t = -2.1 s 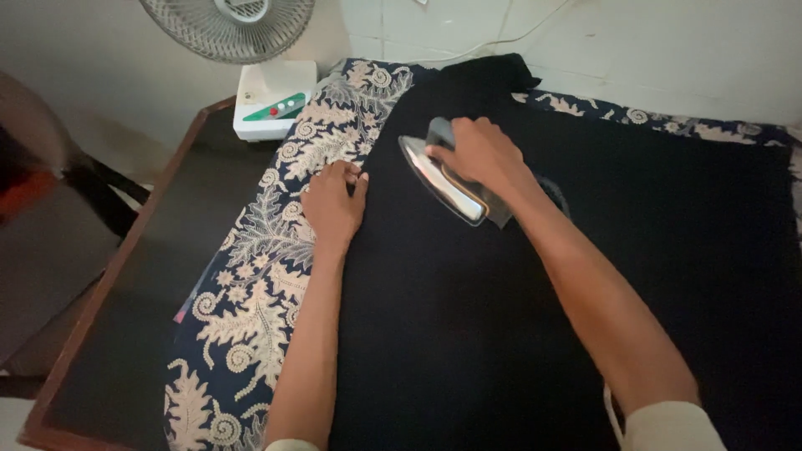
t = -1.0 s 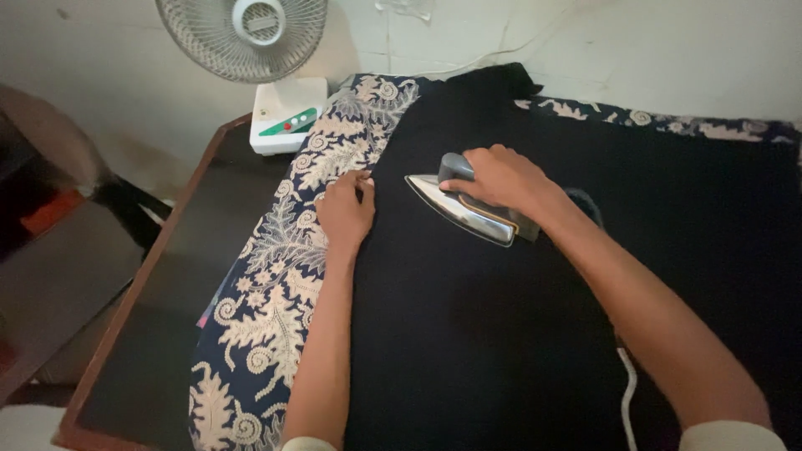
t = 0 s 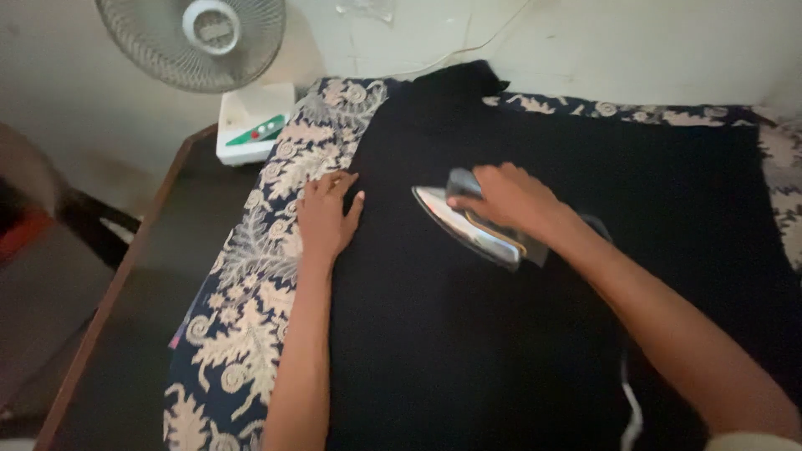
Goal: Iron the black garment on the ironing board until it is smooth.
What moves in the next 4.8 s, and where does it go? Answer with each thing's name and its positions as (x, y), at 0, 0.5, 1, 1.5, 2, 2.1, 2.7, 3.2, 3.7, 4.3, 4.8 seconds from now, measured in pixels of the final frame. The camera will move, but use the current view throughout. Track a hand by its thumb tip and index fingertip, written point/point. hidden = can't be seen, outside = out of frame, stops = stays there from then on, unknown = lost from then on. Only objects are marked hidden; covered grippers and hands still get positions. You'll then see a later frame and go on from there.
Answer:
chrome clothes iron with grey handle: (479, 222) (449, 186) (420, 157) (572, 207) (619, 210) (581, 198) (470, 170) (582, 204) (573, 171) (539, 177) (539, 179)
right hand: (453, 202)/(477, 194) (427, 162)/(449, 156) (402, 134)/(426, 131) (548, 185)/(579, 187) (599, 181)/(629, 192) (564, 169)/(588, 177) (444, 149)/(467, 132) (564, 179)/(585, 178) (550, 145)/(580, 150) (529, 145)/(550, 150) (525, 150)/(548, 152)

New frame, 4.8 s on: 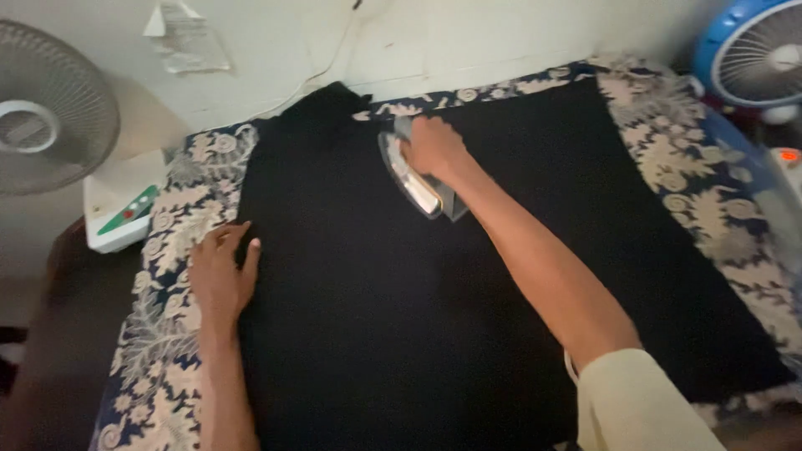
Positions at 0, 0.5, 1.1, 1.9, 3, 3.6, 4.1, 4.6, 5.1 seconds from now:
chrome clothes iron with grey handle: (419, 170) (485, 202) (462, 165) (523, 156) (607, 165) (613, 132) (649, 205) (618, 157) (599, 122)
left hand: (254, 241)/(248, 224) (251, 241)/(244, 225) (254, 246)/(246, 226) (253, 248)/(244, 228) (251, 247)/(242, 229) (257, 249)/(246, 229) (284, 248)/(248, 228) (389, 224)/(364, 196) (391, 219)/(364, 196)
right hand: (396, 148)/(419, 143) (466, 177)/(484, 164) (444, 141)/(463, 127) (505, 128)/(532, 137) (591, 137)/(623, 144) (613, 98)/(632, 109) (630, 177)/(659, 180) (607, 124)/(632, 129) (595, 93)/(616, 100)

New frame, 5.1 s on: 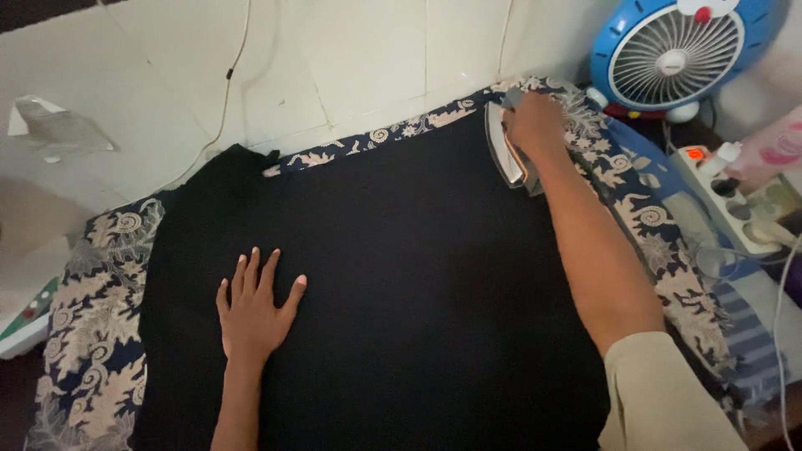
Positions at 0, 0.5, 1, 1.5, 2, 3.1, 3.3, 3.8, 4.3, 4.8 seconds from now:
chrome clothes iron with grey handle: (514, 143) (554, 190) (403, 269) (318, 307) (348, 258) (343, 276) (330, 290) (358, 263) (325, 258) (499, 178)
left hand: (303, 278)/(278, 255) (281, 274)/(265, 255) (213, 292)/(205, 272) (195, 285)/(194, 269) (208, 284)/(195, 268) (248, 332)/(221, 302) (258, 356)/(225, 328) (234, 317)/(227, 301) (249, 294)/(224, 273) (256, 300)/(245, 275)
right hand: (504, 116)/(525, 120) (534, 162)/(569, 167) (372, 257)/(391, 237) (283, 304)/(307, 267) (311, 257)/(342, 233) (309, 276)/(338, 245) (295, 293)/(320, 266) (327, 256)/(352, 239) (297, 248)/(317, 228) (480, 153)/(510, 152)

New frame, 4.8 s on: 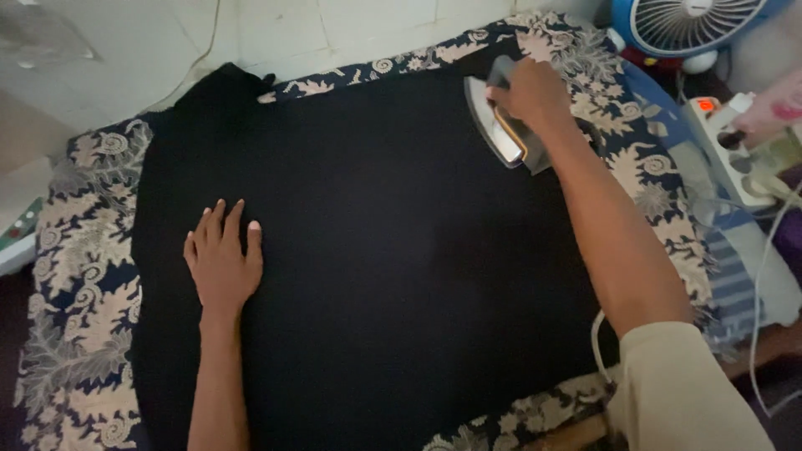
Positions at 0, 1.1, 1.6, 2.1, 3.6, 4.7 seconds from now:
chrome clothes iron with grey handle: (504, 119) (385, 207) (357, 221) (335, 244) (266, 347) (354, 307)
left hand: (252, 228)/(240, 203) (181, 356)/(122, 370) (130, 372)/(132, 384) (114, 392)/(128, 393) (120, 380)/(140, 381) (115, 379)/(125, 382)
right hand: (486, 91)/(518, 91) (349, 203)/(382, 181) (322, 222)/(351, 197) (303, 245)/(331, 217) (225, 363)/(259, 321) (318, 303)/(353, 274)

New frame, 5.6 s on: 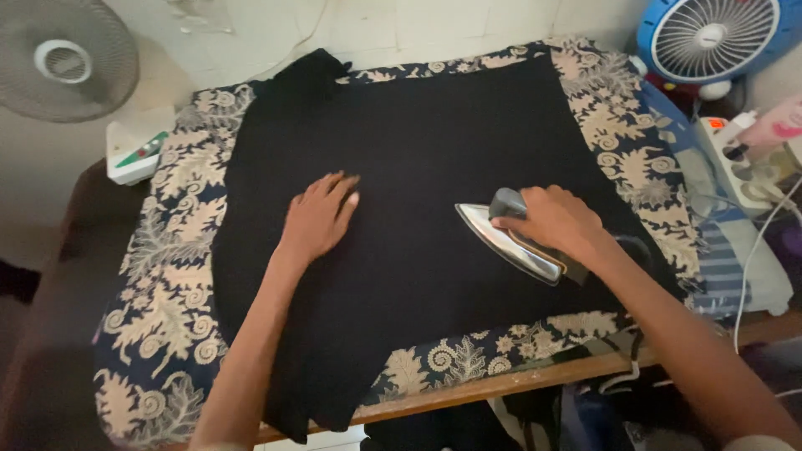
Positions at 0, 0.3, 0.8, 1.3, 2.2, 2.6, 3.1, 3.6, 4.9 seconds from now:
chrome clothes iron with grey handle: (519, 238) (503, 267) (467, 199) (446, 237) (448, 259) (415, 196) (430, 215) (417, 206) (405, 153)
left hand: (358, 199)/(357, 182) (400, 175)/(395, 144) (394, 161)/(394, 138) (392, 151)/(395, 134) (367, 198)/(367, 178) (360, 238)/(331, 183) (362, 191)/(355, 159) (359, 150)/(352, 129) (315, 128)/(313, 112)
right hand: (496, 223)/(530, 222) (483, 261)/(508, 249) (442, 187)/(475, 185) (423, 233)/(445, 221) (422, 257)/(447, 236) (393, 186)/(419, 174) (401, 210)/(429, 194) (394, 198)/(421, 184) (376, 145)/(409, 136)

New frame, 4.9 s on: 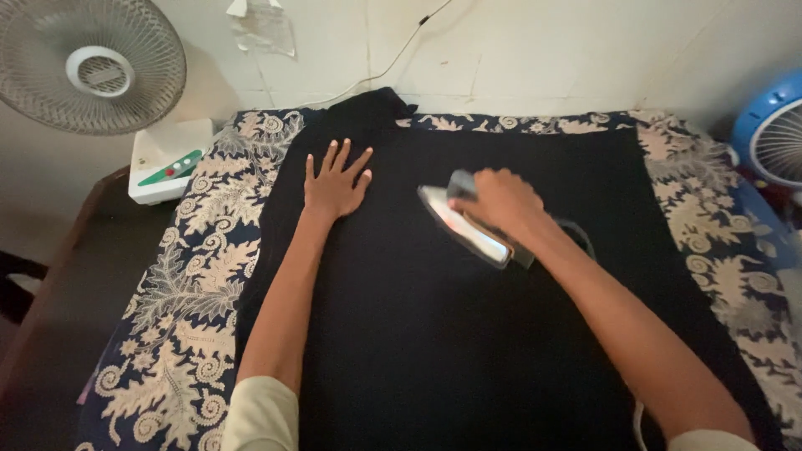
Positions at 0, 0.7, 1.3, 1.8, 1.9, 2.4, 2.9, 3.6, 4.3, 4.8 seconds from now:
chrome clothes iron with grey handle: (474, 222) (534, 303) (567, 227) (558, 234) (560, 213) (545, 285) (535, 204) (509, 196) (462, 232) (437, 240)
left hand: (370, 172)/(370, 152) (440, 173)/(441, 163) (430, 156)/(432, 142) (439, 193)/(434, 159) (440, 237)/(418, 183) (356, 247)/(342, 213) (333, 242)/(308, 208) (333, 245)/(304, 208) (309, 233)/(297, 207) (291, 226)/(283, 203)
right hand: (443, 209)/(479, 202) (511, 293)/(540, 280) (541, 219)/(579, 225) (540, 219)/(568, 224) (543, 192)/(569, 197) (515, 273)/(556, 268) (504, 186)/(551, 184) (485, 178)/(525, 176) (438, 221)/(471, 212) (410, 235)/(447, 228)

